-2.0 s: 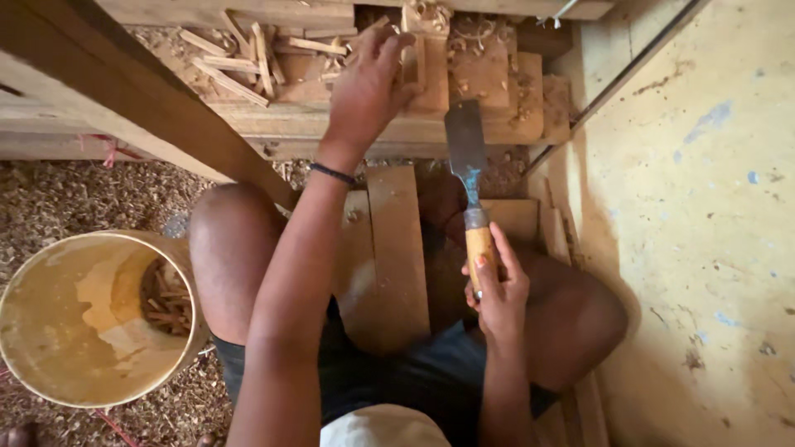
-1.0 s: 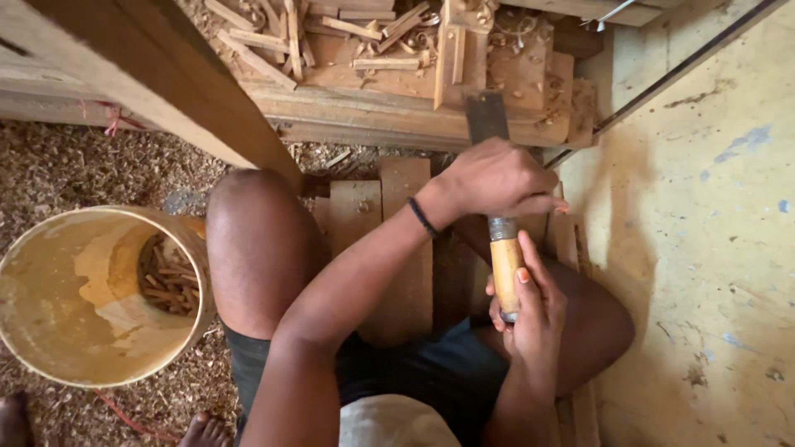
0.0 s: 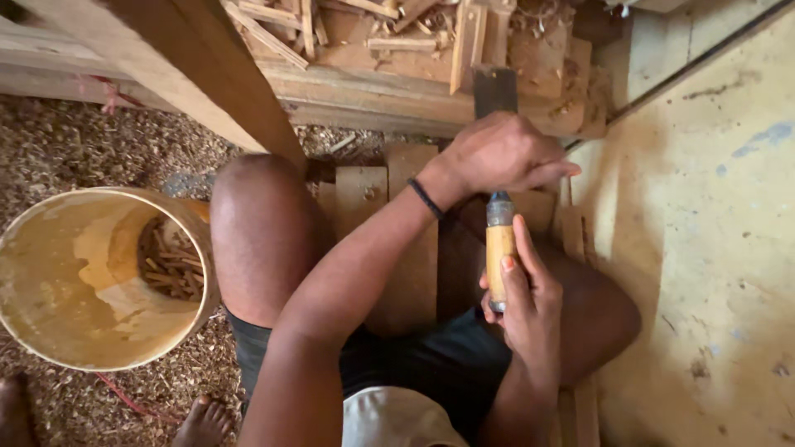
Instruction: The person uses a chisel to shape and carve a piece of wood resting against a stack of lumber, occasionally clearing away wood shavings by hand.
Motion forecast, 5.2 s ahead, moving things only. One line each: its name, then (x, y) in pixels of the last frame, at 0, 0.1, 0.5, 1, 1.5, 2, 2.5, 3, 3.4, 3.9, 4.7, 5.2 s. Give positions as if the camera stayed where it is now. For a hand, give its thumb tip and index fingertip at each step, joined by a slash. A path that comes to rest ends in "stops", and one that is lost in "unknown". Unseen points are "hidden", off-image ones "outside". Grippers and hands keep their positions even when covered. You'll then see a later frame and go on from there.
wide chisel with wooden handle: (498, 190) (500, 190) (487, 146) (499, 129) (535, 181) (497, 180) (521, 210) (505, 196) (505, 196) (503, 195) (492, 176) (491, 151)
left hand: (574, 172)/(541, 168) (575, 171)/(545, 167) (560, 134)/(532, 131) (585, 126)/(548, 110) (629, 185)/(584, 165) (554, 187)/(525, 169) (586, 214)/(543, 198) (575, 188)/(541, 183) (574, 186)/(537, 180) (576, 180)/(538, 179) (562, 149)/(542, 145) (554, 122)/(531, 124)
right hand: (509, 261)/(516, 221) (510, 260)/(518, 219) (491, 213)/(502, 176) (487, 198)/(518, 156) (518, 245)/(545, 206) (486, 243)/(505, 207) (525, 276)/(537, 236) (529, 266)/(525, 227) (534, 262)/(526, 224) (531, 261)/(523, 223) (508, 240)/(507, 204) (496, 212)/(497, 177)

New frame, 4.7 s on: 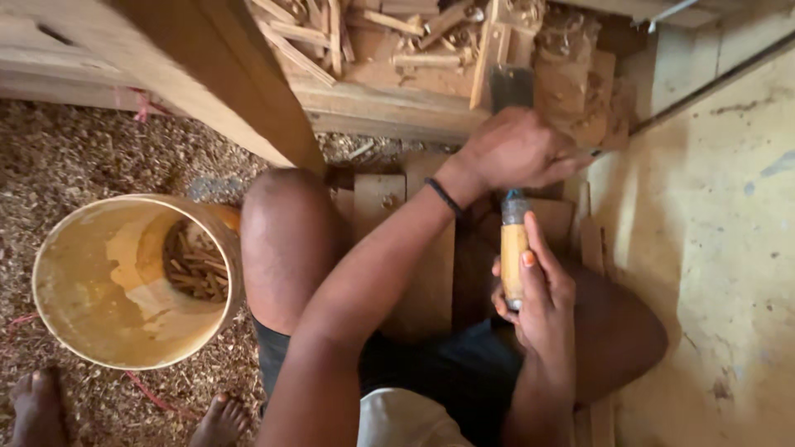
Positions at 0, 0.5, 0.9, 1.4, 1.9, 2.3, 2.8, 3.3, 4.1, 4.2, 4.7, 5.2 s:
wide chisel with wooden handle: (513, 189) (512, 163) (516, 149) (596, 201) (530, 196) (532, 204) (518, 231) (536, 220) (530, 208) stops
left hand: (584, 164)/(564, 160) (576, 136)/(553, 137) (581, 128)/(560, 118) (516, 84)/(495, 32) (511, 96)/(505, 58) (506, 89)/(514, 57) (498, 93)/(519, 17) (606, 224)/(623, 161) (604, 198)/(558, 184) (602, 197)/(555, 180) (604, 196)/(559, 187) (604, 190)/(573, 170)
right hand: (528, 253)/(527, 216) (516, 225)/(517, 190) (532, 208)/(528, 173) (581, 251)/(607, 220) (520, 266)/(550, 227) (519, 273)/(550, 232) (523, 296)/(539, 260) (552, 285)/(557, 247) (552, 276)/(553, 237) (551, 275)/(552, 236) (550, 275)/(555, 236) (554, 280)/(558, 240)

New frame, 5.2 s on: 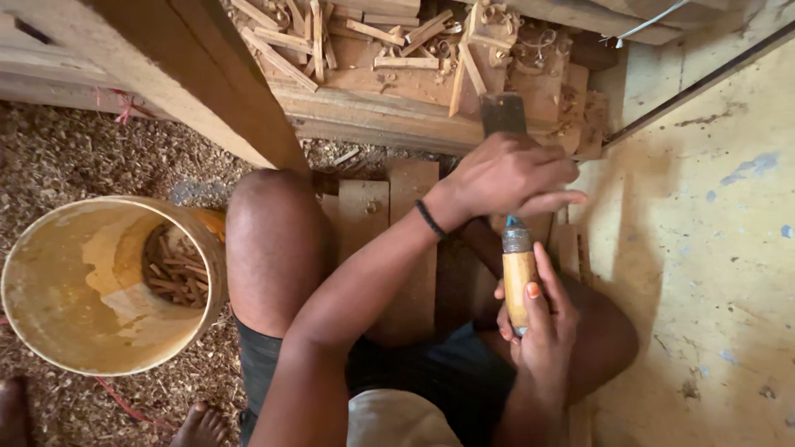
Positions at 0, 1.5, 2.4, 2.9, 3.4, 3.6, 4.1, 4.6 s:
wide chisel with wooden handle: (512, 216) (534, 232) (507, 215) (501, 215) (494, 208) (496, 203) (496, 190) (495, 176)
left hand: (576, 197)/(547, 178) (488, 120)/(488, 35) (572, 199)/(534, 191) (565, 194)/(530, 184) (556, 188)/(524, 177) (558, 186)/(525, 175) (558, 178)/(524, 164) (553, 157)/(529, 146)
right hand: (531, 284)/(535, 246) (544, 297)/(551, 262) (529, 280)/(529, 244) (518, 279)/(520, 242) (505, 271)/(514, 234) (502, 270)/(513, 233) (503, 256)/(513, 220) (502, 237)/(513, 202)

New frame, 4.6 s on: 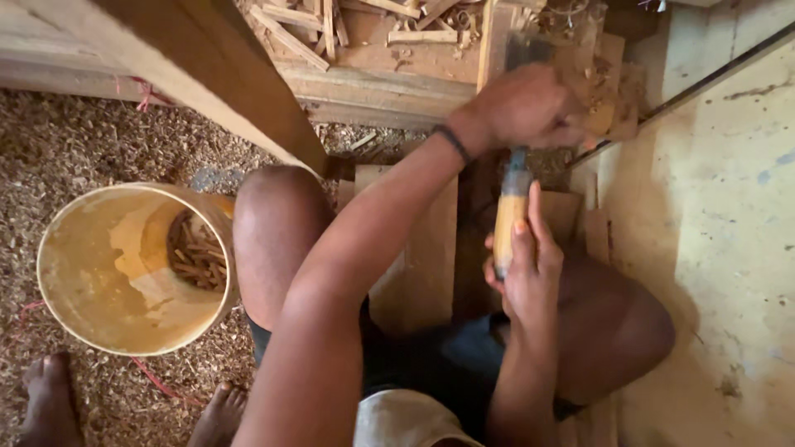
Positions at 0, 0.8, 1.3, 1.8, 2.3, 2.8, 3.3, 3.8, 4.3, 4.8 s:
wide chisel with wooden handle: (518, 156) (587, 170) (541, 186) (524, 171) (512, 136) (593, 127) (534, 181) (536, 187) (527, 200) (513, 210)
left hand: (582, 135)/(555, 124) (657, 194)/(609, 174) (619, 180)/(574, 171) (609, 156)/(569, 151) (589, 116)/(575, 103) (516, 84)/(503, 48) (517, 91)/(510, 49) (507, 72)/(510, 32) (500, 69)/(499, 9) (500, 63)/(510, 30)
right hand: (524, 221)/(537, 184) (593, 245)/(596, 201) (561, 252)/(562, 215) (539, 238)/(544, 200) (515, 196)/(526, 159) (583, 196)/(598, 162) (515, 246)/(546, 208) (518, 251)/(548, 213) (515, 265)/(540, 226) (511, 273)/(529, 236)

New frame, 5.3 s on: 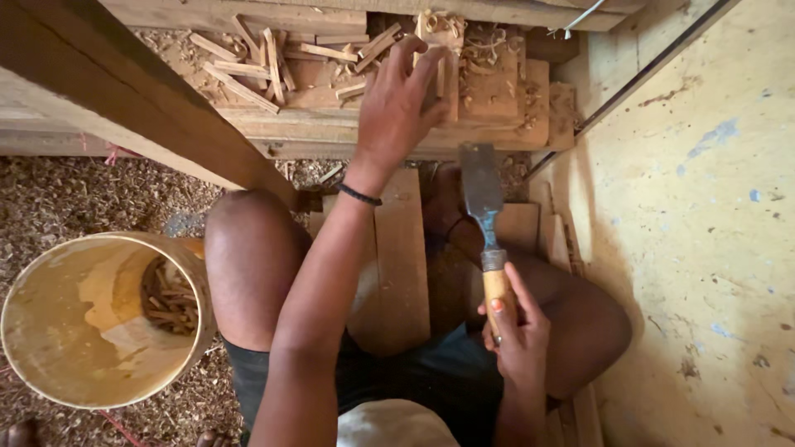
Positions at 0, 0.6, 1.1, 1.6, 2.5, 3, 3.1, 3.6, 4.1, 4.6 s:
wide chisel with wooden handle: (491, 241) (488, 218) (485, 213) (484, 212) (466, 208) (464, 182) (463, 169) (470, 161) (493, 213) (485, 208)
left hand: (450, 109)/(440, 48) (543, 198)/(518, 188) (541, 189)/(509, 184) (540, 182)/(507, 182) (525, 176)/(484, 173) (520, 151)/(494, 151) (516, 135)/(495, 132) (533, 159)/(508, 148) (556, 208)/(521, 203) (547, 198)/(518, 195)
right hand: (494, 302)/(508, 267) (517, 278)/(513, 243) (515, 271)/(510, 238) (511, 273)/(510, 240) (474, 274)/(476, 236) (472, 247)/(471, 211) (469, 227)/(467, 193) (490, 216)/(484, 186) (521, 271)/(511, 238) (519, 263)/(505, 233)

